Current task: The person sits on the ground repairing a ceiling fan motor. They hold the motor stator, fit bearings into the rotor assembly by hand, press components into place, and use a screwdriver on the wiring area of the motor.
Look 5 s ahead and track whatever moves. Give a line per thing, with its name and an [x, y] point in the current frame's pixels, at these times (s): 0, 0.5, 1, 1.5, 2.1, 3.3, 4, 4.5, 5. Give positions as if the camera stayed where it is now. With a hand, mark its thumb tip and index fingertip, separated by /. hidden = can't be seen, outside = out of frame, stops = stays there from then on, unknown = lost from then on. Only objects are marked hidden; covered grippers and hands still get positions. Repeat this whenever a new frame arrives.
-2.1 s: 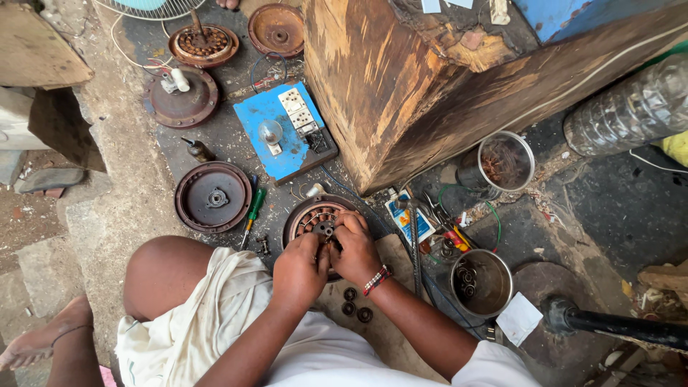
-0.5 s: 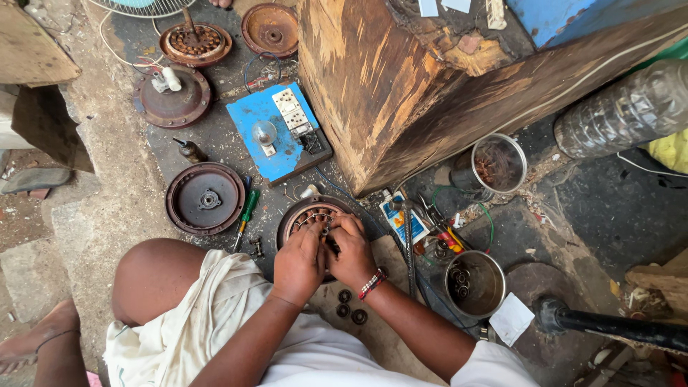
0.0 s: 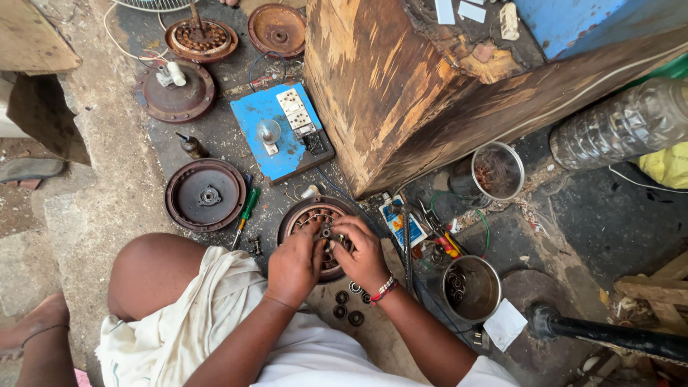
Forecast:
left hand: [319, 243]/[315, 225] [319, 251]/[319, 233] [325, 242]/[319, 239] [322, 241]/[320, 243] [319, 243]/[321, 243] [320, 243]/[317, 240] [320, 243]/[315, 242] [319, 241]/[315, 238] [322, 241]/[322, 227]

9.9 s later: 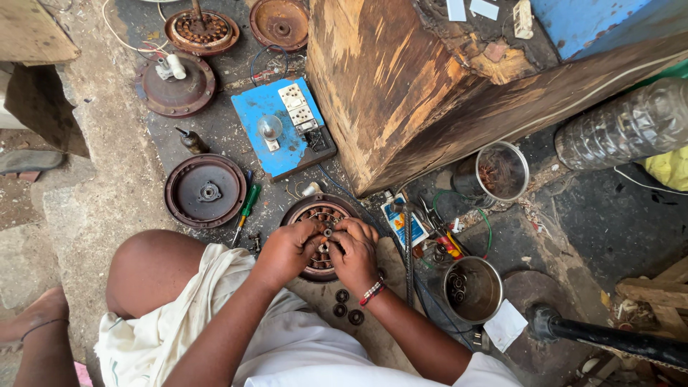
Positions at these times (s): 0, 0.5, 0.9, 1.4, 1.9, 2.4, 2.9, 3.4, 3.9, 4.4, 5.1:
left hand: [322, 243]/[318, 232] [322, 241]/[321, 227] [322, 241]/[320, 227] [321, 242]/[319, 229] [327, 242]/[327, 229] [338, 245]/[336, 233] [341, 260]/[343, 246] [338, 268]/[338, 247] [338, 259]/[327, 256] [331, 254]/[327, 250] [332, 247]/[335, 249]
right hand: [331, 244]/[332, 239] [331, 247]/[332, 238] [330, 245]/[331, 236] [331, 244]/[330, 237] [344, 233]/[342, 224] [292, 201]/[286, 192] [333, 217]/[330, 209] [353, 247]/[350, 237] [352, 246]/[348, 237] [346, 250]/[342, 241] [343, 244]/[337, 234]

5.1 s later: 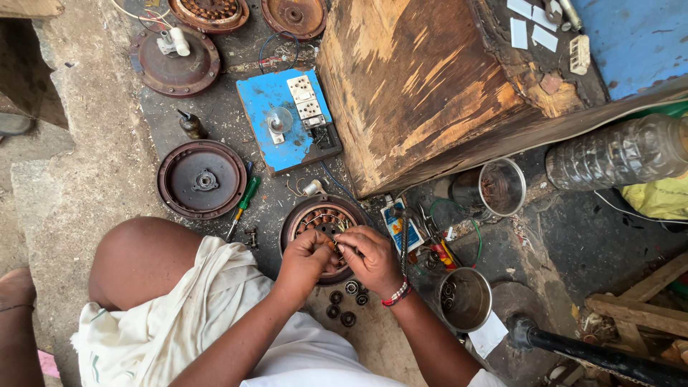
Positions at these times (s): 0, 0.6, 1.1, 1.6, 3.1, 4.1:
left hand: [330, 247]/[332, 250] [328, 248]/[323, 244] [328, 236]/[332, 246] [325, 244]/[334, 251] [327, 244]/[318, 247] [324, 244]/[316, 236]

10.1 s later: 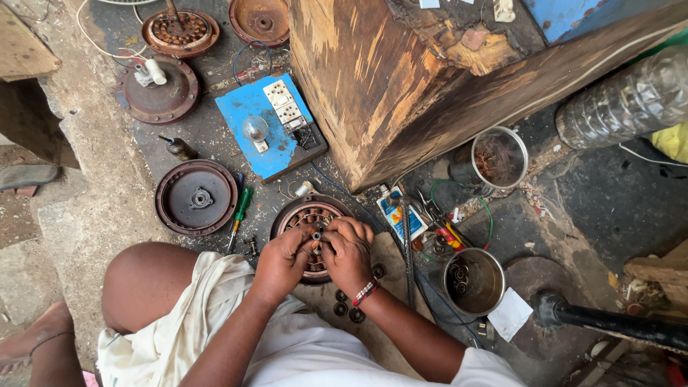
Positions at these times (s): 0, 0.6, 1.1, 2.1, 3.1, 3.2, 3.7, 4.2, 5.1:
left hand: [314, 244]/[314, 232] [315, 247]/[315, 233] [314, 246]/[317, 232] [315, 244]/[316, 228] [313, 243]/[316, 229] [313, 244]/[316, 229] [315, 244]/[317, 230] [327, 240]/[325, 225] [345, 246]/[343, 231]
right hand: [325, 245]/[324, 238] [324, 246]/[324, 239] [325, 245]/[324, 238] [323, 243]/[324, 237] [326, 245]/[325, 233] [327, 246]/[328, 235] [324, 244]/[325, 236] [381, 234]/[380, 225] [256, 190]/[261, 187]

